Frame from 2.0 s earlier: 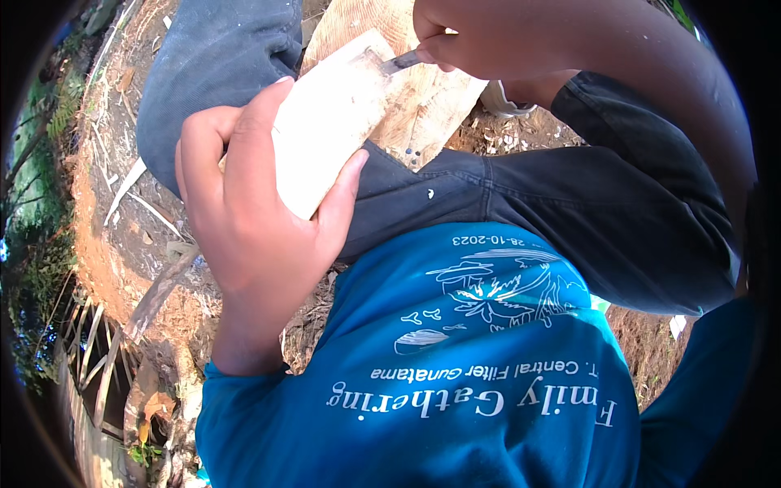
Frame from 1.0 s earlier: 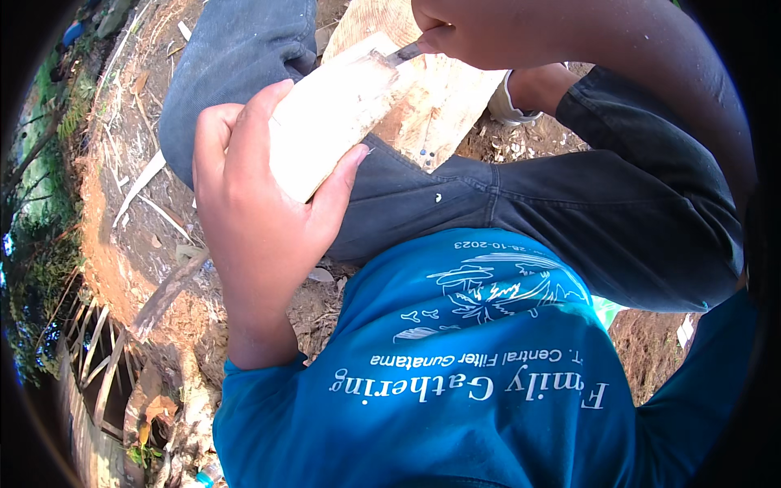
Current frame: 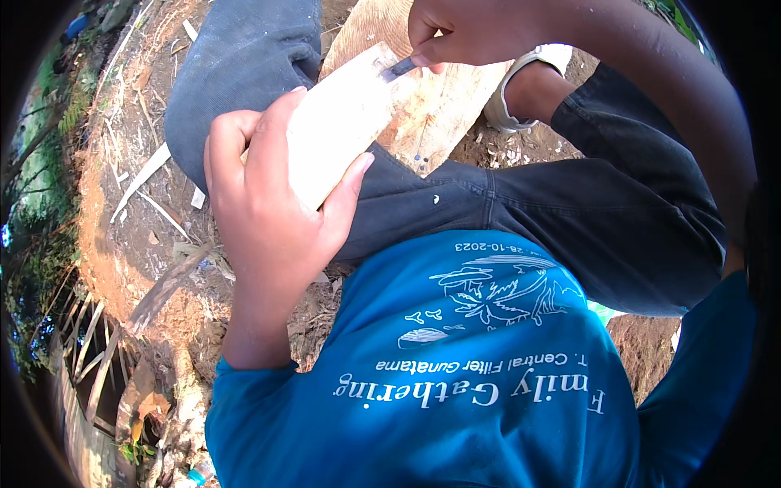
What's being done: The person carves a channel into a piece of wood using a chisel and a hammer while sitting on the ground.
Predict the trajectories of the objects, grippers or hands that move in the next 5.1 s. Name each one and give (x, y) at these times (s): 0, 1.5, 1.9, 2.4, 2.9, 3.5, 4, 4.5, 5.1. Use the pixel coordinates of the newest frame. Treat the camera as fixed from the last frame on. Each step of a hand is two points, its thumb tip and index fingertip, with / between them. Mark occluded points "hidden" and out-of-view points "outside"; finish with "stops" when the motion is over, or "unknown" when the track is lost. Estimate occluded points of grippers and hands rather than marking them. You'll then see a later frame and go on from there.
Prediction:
pale wooden block with carved channel: (338, 124) (340, 119) (335, 121) (334, 116) (334, 116) (335, 119) (335, 122) (344, 134) (349, 137)
chisel with blue handle: (405, 66) (405, 53) (398, 83) (399, 43) (406, 49) (392, 55) (417, 75) (421, 73) (419, 68)
left hand: (341, 161)/(305, 96) (338, 156)/(309, 86) (336, 162)/(299, 92) (338, 158)/(299, 86) (336, 156)/(300, 85) (335, 158)/(303, 85) (333, 163)/(298, 93) (345, 177)/(308, 111) (359, 171)/(322, 116)
right hand: (427, 53)/(443, 52) (423, 41)/(443, 42) (423, 72)/(440, 74) (416, 28)/(453, 26) (414, 36)/(452, 33) (414, 40)/(438, 39) (447, 66)/(476, 68) (462, 61)/(488, 68) (479, 66)/(499, 56)

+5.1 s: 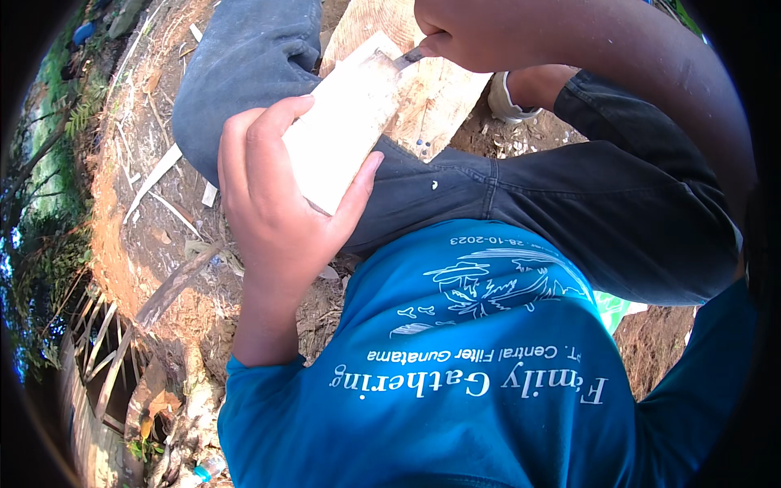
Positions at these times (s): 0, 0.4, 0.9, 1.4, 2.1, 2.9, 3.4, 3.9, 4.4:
pale wooden block with carved channel: (343, 122) (335, 118) (347, 120) (362, 129) (364, 131) (363, 130) (346, 129) (354, 129) (357, 129)
chisel with blue handle: (411, 56) (408, 56) (401, 76) (434, 83) (429, 95) (418, 95) (390, 85) (411, 90) (407, 93)
left hand: (355, 157)/(314, 102) (354, 152)/(307, 96) (360, 166)/(319, 109) (358, 185)/(343, 148) (353, 196)/(347, 147) (357, 192)/(342, 149) (360, 190)/(320, 142) (357, 191)/(325, 140) (355, 190)/(334, 145)
right hand: (469, 50)/(490, 41) (447, 49)/(477, 57) (422, 56)/(464, 85) (448, 69)/(501, 84) (443, 73)/(489, 87) (429, 82)/(476, 94) (404, 75)/(445, 98) (426, 63)/(490, 73) (421, 76)/(485, 82)

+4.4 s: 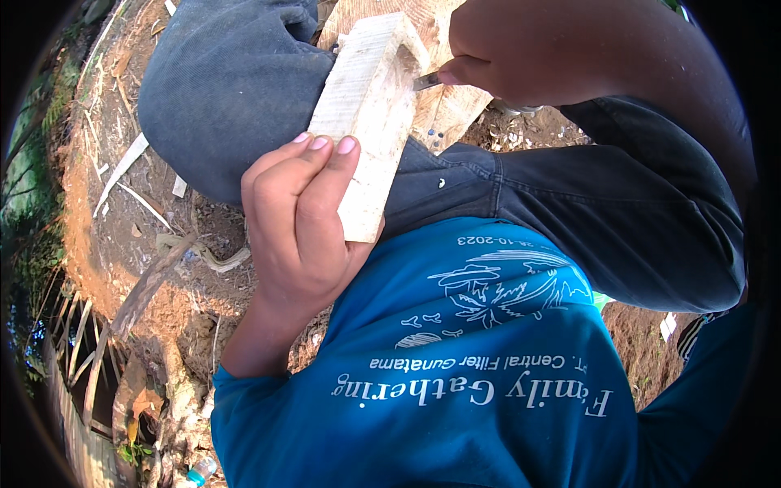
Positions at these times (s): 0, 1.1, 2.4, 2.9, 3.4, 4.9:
pale wooden block with carved channel: (369, 118) (355, 125) (382, 127) (363, 77) (367, 44) (362, 50)
chisel with blue handle: (428, 81) (434, 75) (421, 102) (478, 68) (461, 18) (429, 16)
left hand: (358, 188)/(346, 139) (373, 189)/(299, 120) (387, 152)/(369, 76) (320, 110)/(312, 11) outside outside
right hand: (450, 63)/(514, 79) (461, 64)/(507, 81) (485, 98)/(536, 95) (542, 72)/(561, 71) (563, 43)/(563, 38) (547, 34)/(564, 30)

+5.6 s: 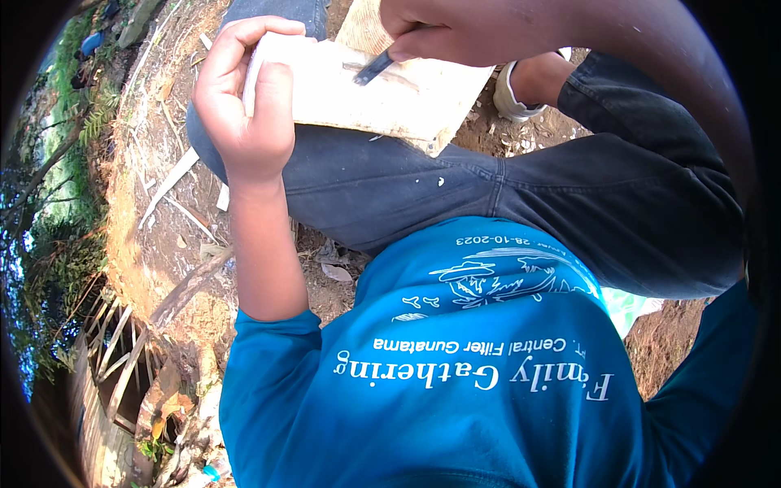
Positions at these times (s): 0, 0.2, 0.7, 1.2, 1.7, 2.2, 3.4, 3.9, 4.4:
pale wooden block with carved channel: (345, 88) (362, 69) (355, 74) (349, 92) (354, 76) (351, 80) stops
chisel with blue handle: (378, 65) (400, 42) (373, 43) (369, 67) (376, 45) (382, 53) (384, 58) (377, 69) (392, 64)
left hand: (273, 54)/(295, 28) (273, 44)/(299, 15) (266, 41)/(291, 12) (271, 48)/(295, 22) (263, 43)/(288, 15) (275, 38)/(301, 11) (260, 60)/(286, 23) (258, 50)/(288, 13) (264, 54)/(295, 15)
right hand: (416, 34)/(446, 29) (470, 39)/(494, 38) (470, 31)/(482, 22) (408, 40)/(435, 30) (473, 32)/(492, 30) (432, 32)/(475, 28) (442, 40)/(470, 33) (414, 50)/(471, 45) (458, 51)/(476, 37)

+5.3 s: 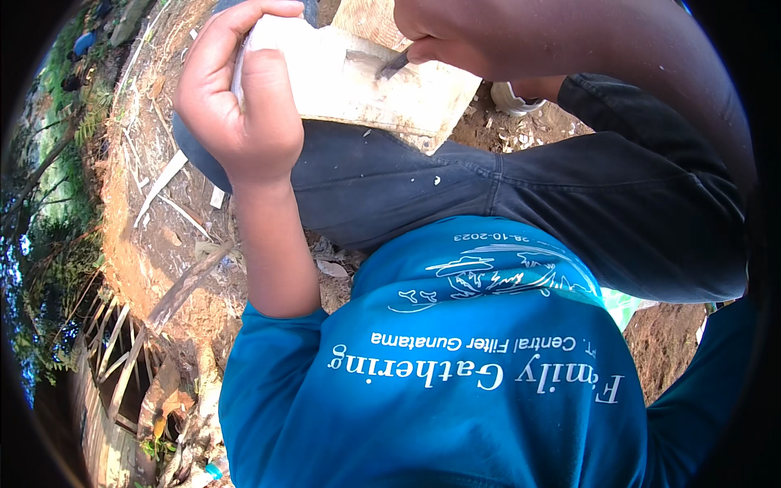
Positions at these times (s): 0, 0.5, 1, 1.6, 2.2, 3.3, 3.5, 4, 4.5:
pale wooden block with carved channel: (343, 81) (342, 80) (373, 56) (418, 29) (443, 38) (436, 48) stops
chisel with blue handle: (397, 63) (388, 77) (695, 120) (615, 48) (574, 3) outside outside outside outside
hammer with wooden handle: hidden hidden hidden hidden hidden (593, 138) (599, 134) (684, 132) hidden
left hand: (250, 43)/outside (248, 51)/(281, 4) outside outside (457, 31)/outside outside outside outside outside
right hand: (470, 44)/(506, 34) (424, 58)/(467, 45) (625, 9)/outside (604, 52)/(599, 45) (583, 34)/(554, 7) (609, 110)/(614, 116) (590, 120)/(603, 129) (643, 141)/(641, 141) unknown

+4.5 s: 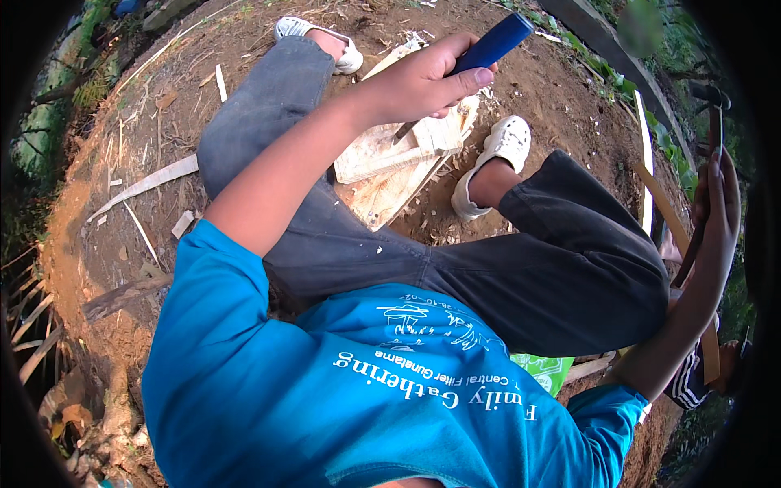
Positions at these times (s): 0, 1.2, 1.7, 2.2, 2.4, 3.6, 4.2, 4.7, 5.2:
chisel with blue handle: (469, 67) (489, 84) (494, 91) (484, 87) (485, 87) (490, 100) (484, 106) (466, 127) (489, 87)
hammer with wooden handle: (713, 183) (587, 142) (604, 148) (596, 149) (615, 145) (618, 155) (600, 156) (588, 165) (632, 148)
left hand: (491, 80)/(493, 74) (508, 107)/(505, 85) (513, 111)/(504, 89) (504, 106)/(491, 88) (504, 104)/(492, 88) (509, 119)/(495, 107) (502, 122)/(489, 112) (484, 143)/(473, 128) (510, 105)/(503, 97)
right hand: (713, 164)/(711, 144) (600, 129)/(597, 99) (622, 127)/(620, 100) (607, 125)/(606, 104) (617, 122)/(616, 98) (610, 135)/(605, 114) (611, 131)/(604, 113) (603, 137)/(600, 117) (635, 129)/(628, 102)

